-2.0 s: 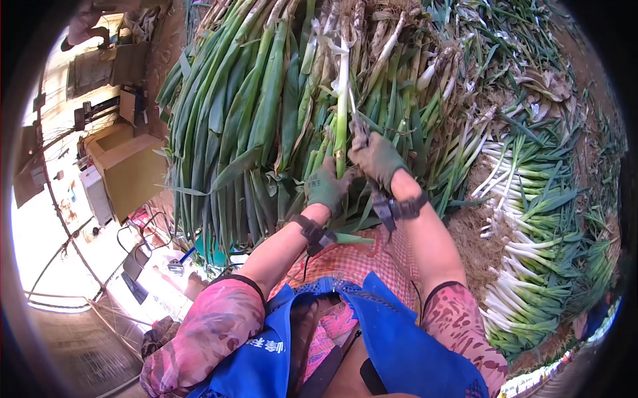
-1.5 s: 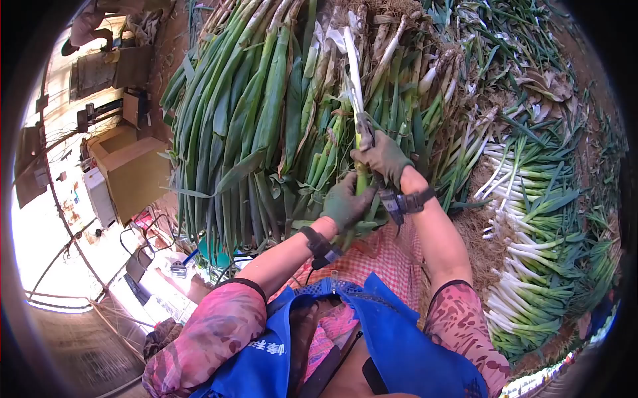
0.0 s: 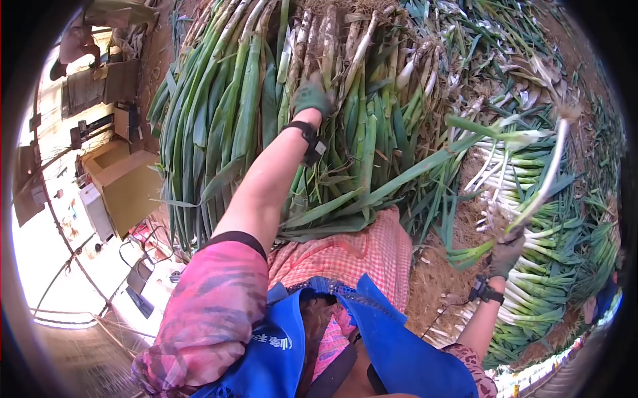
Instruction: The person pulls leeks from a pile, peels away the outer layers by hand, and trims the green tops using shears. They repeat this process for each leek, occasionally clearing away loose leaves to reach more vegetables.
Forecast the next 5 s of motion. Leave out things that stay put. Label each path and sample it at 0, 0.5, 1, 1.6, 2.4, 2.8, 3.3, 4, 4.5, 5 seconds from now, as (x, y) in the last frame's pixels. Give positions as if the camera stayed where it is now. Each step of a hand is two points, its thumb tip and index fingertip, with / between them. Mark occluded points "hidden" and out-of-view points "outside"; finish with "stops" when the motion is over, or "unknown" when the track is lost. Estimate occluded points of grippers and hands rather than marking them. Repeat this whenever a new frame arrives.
metal trimming tool with long tip: (513, 234) (461, 242) (455, 231) (158, 302) (450, 231) (446, 260) (450, 286) (444, 279) (445, 257) (446, 268)
slender white and green leek: (538, 199) (453, 173) hidden hidden hidden hidden hidden hidden hidden hidden
bunch of leafy weeds: (319, 129) (258, 138) (84, 330) (65, 285) (121, 318) (62, 167) hidden hidden hidden hidden
tangle of leafy weeds: hidden hidden hidden hidden (236, 355) (236, 355) (319, 178) (300, 256) hidden hidden
left hand: (335, 88)/(314, 75) (232, 125)/(238, 116) unknown
right hand: (499, 232)/(510, 227) (450, 249)/(459, 242) (430, 248)/(451, 219) (174, 326)/(157, 291) (420, 252)/(431, 243) (423, 271)/(438, 268) (428, 292)/(439, 292) (426, 284)/(435, 282) (424, 267)/(436, 263) unknown

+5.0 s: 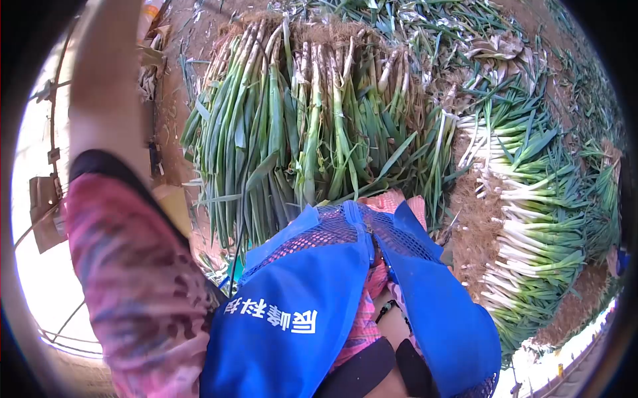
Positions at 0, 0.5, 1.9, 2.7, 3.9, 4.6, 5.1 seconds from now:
metal trimming tool with long tip: (447, 215) (450, 225) hidden (345, 172) (324, 104) (321, 109) (338, 131)
thick white and green leek: (314, 124) (314, 124) (314, 124) (309, 128) (315, 129) (305, 139) (293, 142)

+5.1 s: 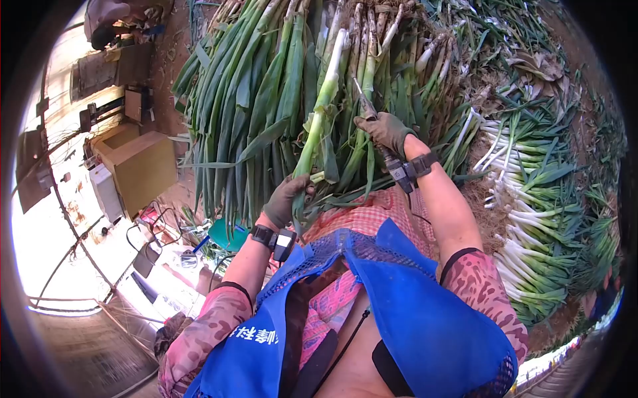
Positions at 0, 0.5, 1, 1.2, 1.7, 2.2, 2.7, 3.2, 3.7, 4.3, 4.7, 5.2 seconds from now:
metal trimming tool with long tip: (367, 107) (358, 162) (364, 167) (367, 151) (357, 68) (540, 78) (551, 167) (377, 141) (370, 103) (372, 125) (365, 95) (362, 89)
thick white and green leek: (318, 117) (317, 114) (339, 117) (348, 119) (345, 122) (521, 119) (545, 170) (461, 142) stops
long leafy leek: (367, 88) (367, 88) (367, 88) (367, 88) (367, 88) (367, 88) (367, 88) (354, 102) (357, 94) (353, 114) (350, 118) (354, 122)
left hand: (305, 179)/(312, 175) (309, 171)/(318, 171) (338, 175)/(341, 172) (347, 179)/(348, 175) (348, 187)/(348, 183) (366, 152)/(356, 132) (337, 130)/(326, 116) (340, 122)/(347, 125) (361, 143)/(356, 138) (355, 163)/(352, 155) (355, 174)/(343, 164) (358, 186)/(358, 175)
right hand: (354, 127)/(366, 132) (349, 188)/(370, 177) (362, 180)/(380, 178) (363, 167)/(379, 166) (347, 87)/(359, 90) (530, 81)/(513, 75) (541, 167)/(544, 169) (368, 161)/(373, 168) (361, 118)/(372, 123) (364, 138)/(377, 141) (358, 112)/(372, 111) (356, 103)/(369, 110)

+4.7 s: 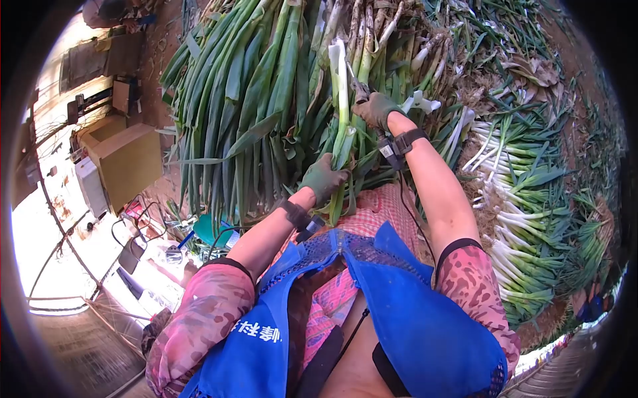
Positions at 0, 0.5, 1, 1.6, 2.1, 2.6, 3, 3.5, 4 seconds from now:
metal trimming tool with long tip: (360, 92) (358, 85) (440, 72) (586, 185) (492, 190) (453, 181) (411, 172) (369, 132) (371, 96)
long leafy leek: (344, 114) (349, 119) (427, 109) (573, 179) (467, 174) (456, 161) stops
loose green leek leaves: hidden hidden hidden (374, 174) (390, 159) (391, 101) (388, 49) stops
left hand: (348, 173)/(334, 161) (351, 185)/(350, 173) (359, 185)/(357, 164) (351, 3)/(333, 7) (381, 158)/(382, 144) unknown
right hand: (352, 109)/(367, 108) (350, 100)/(363, 107) (424, 96)/(422, 96) (555, 197)/(565, 176) (479, 196)/(488, 196) unknown

